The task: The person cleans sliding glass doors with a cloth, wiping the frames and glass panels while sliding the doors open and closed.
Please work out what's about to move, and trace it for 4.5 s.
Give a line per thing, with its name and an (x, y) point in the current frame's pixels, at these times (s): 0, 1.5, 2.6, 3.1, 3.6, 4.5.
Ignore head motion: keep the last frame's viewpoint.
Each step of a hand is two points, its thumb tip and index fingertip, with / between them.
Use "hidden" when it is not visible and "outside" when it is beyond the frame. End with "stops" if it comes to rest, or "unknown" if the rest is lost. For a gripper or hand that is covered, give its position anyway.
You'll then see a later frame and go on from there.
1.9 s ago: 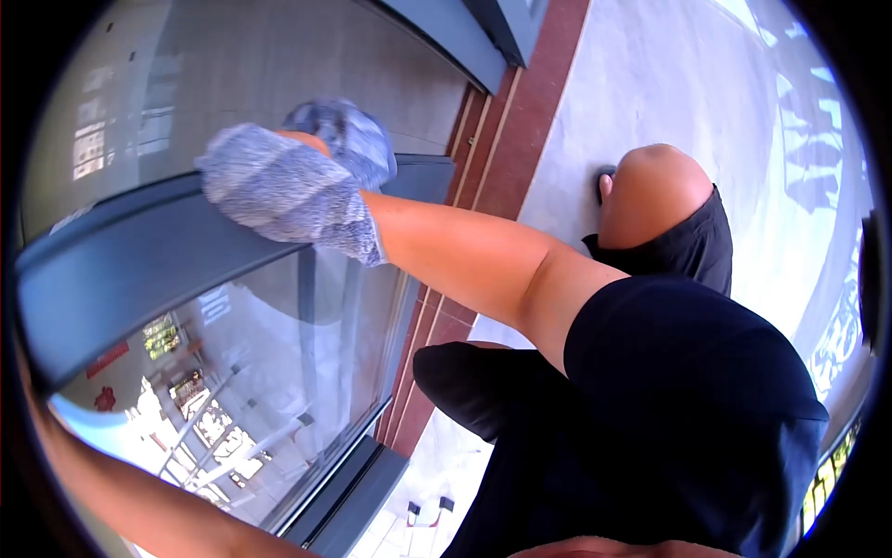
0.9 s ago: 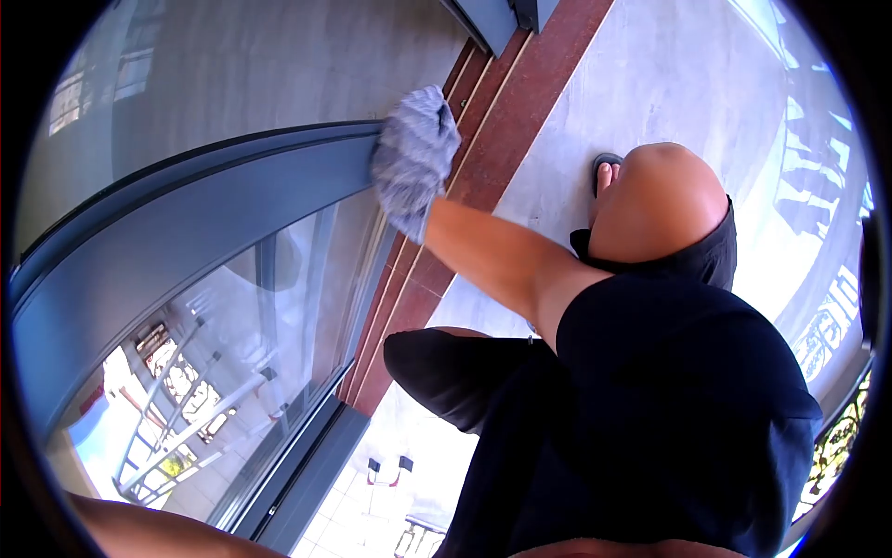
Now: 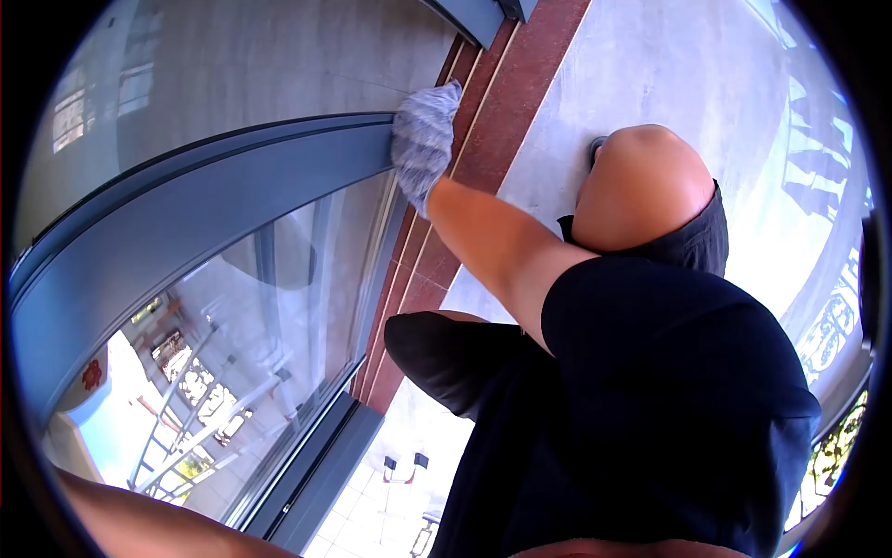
blue-grey striped cloth: (424, 139) (382, 194) (359, 189) (45, 364) (175, 177) hidden
grey-framed sliding glass door: (223, 356) (198, 355) (197, 311) (153, 362) stops
right hand: (433, 109)/(442, 106) (381, 190)/(381, 182) (310, 146)/(306, 173) unknown

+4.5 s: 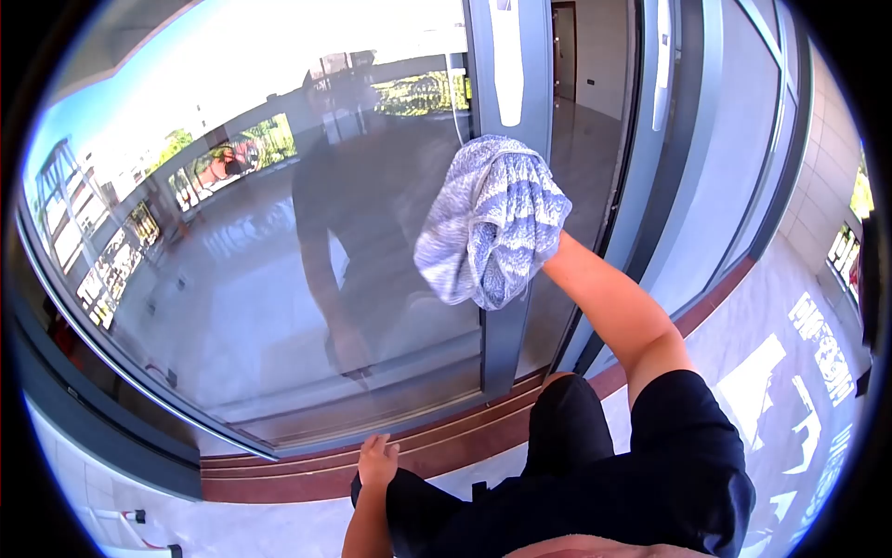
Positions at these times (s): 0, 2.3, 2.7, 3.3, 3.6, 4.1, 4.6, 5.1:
blue-grey striped cloth: (492, 220) (385, 183) (338, 130) (393, 275) (422, 167) (219, 248) (316, 106) (202, 265)
grey-framed sliding glass door: (293, 209) (293, 209) (293, 209) (293, 209) (293, 209) (293, 209) (293, 209) (267, 248)
left hand: (395, 447)/(387, 437) (384, 458)/(376, 450) (389, 454)/(381, 446) (373, 458)/(367, 452) (363, 465)/(356, 459) (368, 456)/(362, 450) (269, 439)/(254, 431) (138, 370)/(139, 373)
right hand: (487, 198)/(475, 176) (409, 143)/(406, 106) (267, 124)/(253, 78) (399, 278)/(378, 254) (408, 152)/(397, 107) (226, 284)/(182, 265) (309, 116)/(308, 77) (217, 303)/(207, 274)

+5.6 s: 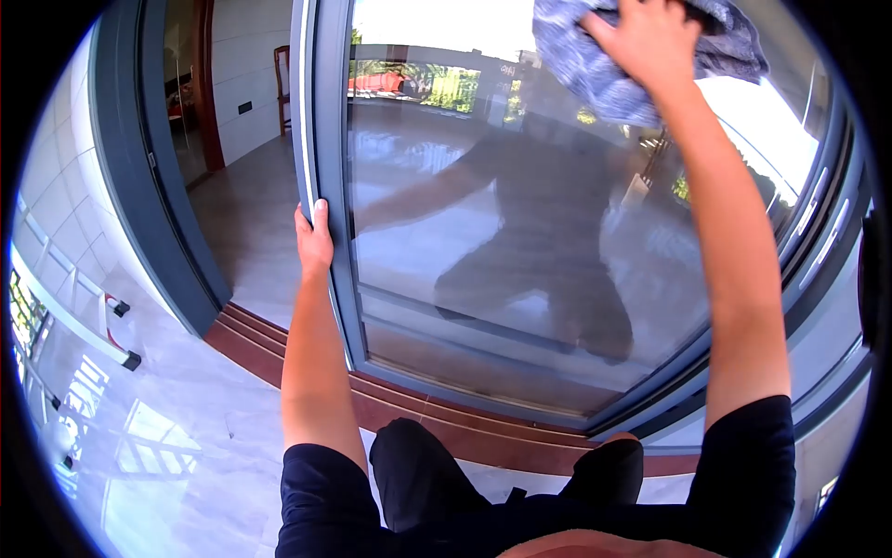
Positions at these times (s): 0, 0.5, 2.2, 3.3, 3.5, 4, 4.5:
blue-grey striped cloth: (634, 53) (512, 157) (476, 194) (477, 206) (477, 208) (524, 202) (476, 249)
grey-framed sliding glass door: (537, 188) (565, 178) (569, 265) (589, 250) (592, 247) (599, 255) (542, 295)
left hand: (321, 200)/(299, 204) (336, 202)/(314, 204) (367, 254)/(396, 247) unknown
right hand: (590, 23)/outside (512, 176)/(502, 159) (435, 216)/(426, 177) unknown

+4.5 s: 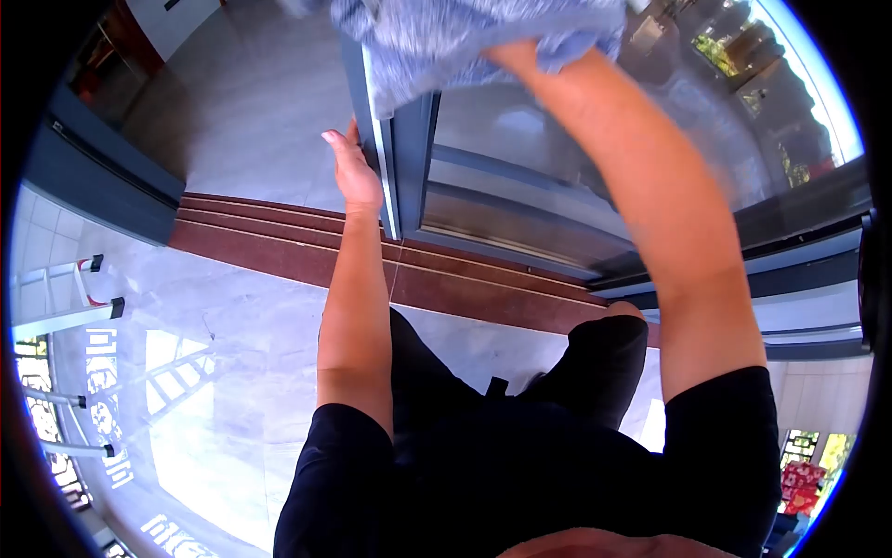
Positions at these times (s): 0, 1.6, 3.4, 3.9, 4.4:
blue-grey striped cloth: (467, 35) hidden (426, 102) (439, 90) (454, 77)
grey-framed sliding glass door: (571, 119) hidden (626, 86) (581, 108) (527, 137)

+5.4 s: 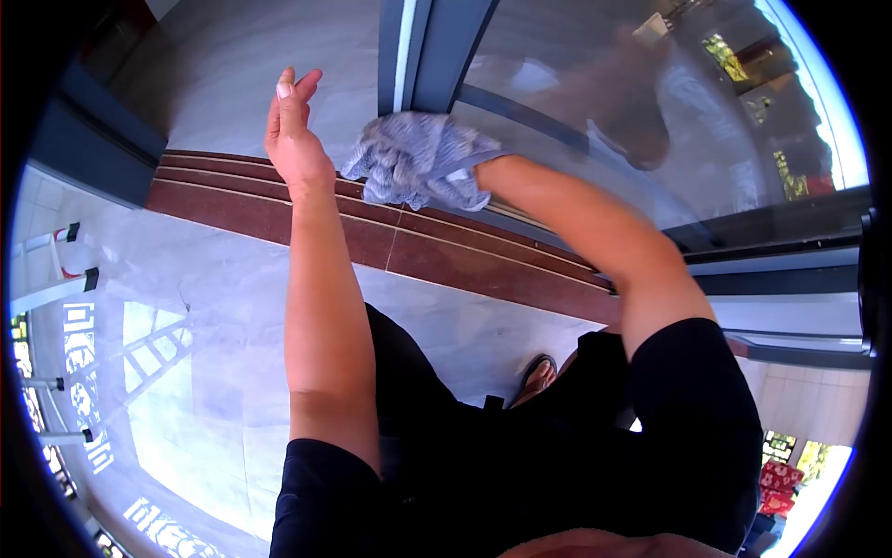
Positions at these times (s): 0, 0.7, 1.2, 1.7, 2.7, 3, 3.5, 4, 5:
blue-grey striped cloth: (418, 160) (479, 172) (696, 132) (665, 188) (713, 247) (619, 247) (536, 227) (301, 134) (329, 119)
grey-framed sliding glass door: (613, 91) (654, 108) (641, 92) (649, 95) (596, 126) (567, 142) (649, 153) (598, 139) (580, 116)
left hand: (283, 84)/(293, 71) (368, 65)/(385, 58) (439, 84)/(402, 57) (413, 75)/(357, 54) (359, 65)/(338, 63) (327, 67)/(322, 67) (536, 231)/(542, 223) (363, 128)/(354, 110) (369, 106)/(351, 87)
right hand: (394, 169)/(378, 149) (450, 157)/(449, 123) (665, 99)/(693, 80) (656, 187)/(667, 150) (711, 230)/(712, 230) (643, 227)/(646, 233) (574, 261)/(563, 240) (804, 170)/(840, 168) (820, 151)/(844, 176)

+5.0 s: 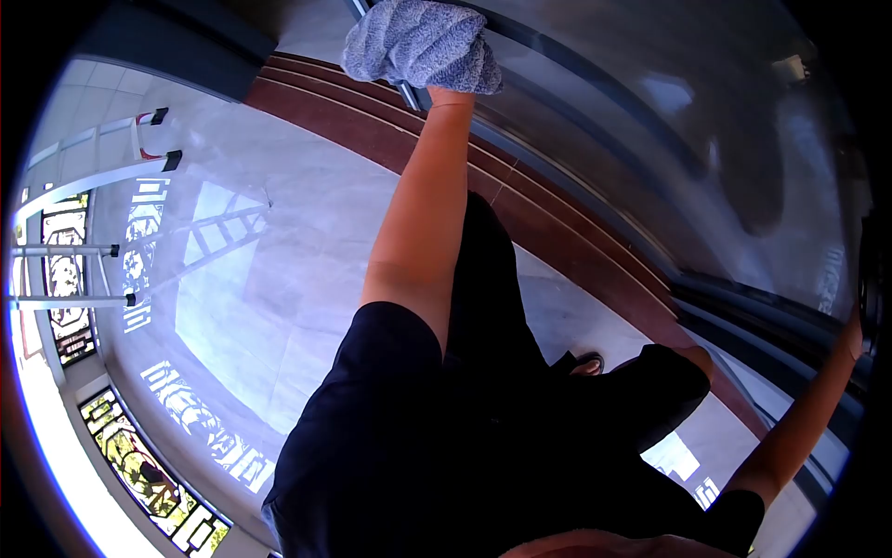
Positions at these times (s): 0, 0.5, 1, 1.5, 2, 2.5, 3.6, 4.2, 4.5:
blue-grey striped cloth: (422, 46) (439, 110) (434, 121) (505, 157) (411, 116) (467, 143) (542, 186) (618, 237) (631, 242)
grey-framed sliding glass door: (683, 105) (677, 111) (672, 116) (668, 120) (645, 136) (619, 127) (642, 118) (684, 120) (649, 90)
left hand: (465, 40)/(449, 19) (450, 97)/(436, 90) (448, 125)/(443, 122) (517, 160)/(513, 149) (438, 121)/(426, 101) (486, 155)/(475, 151) (575, 208)/(559, 194) (640, 262)/(636, 234) (638, 251)/(633, 233)

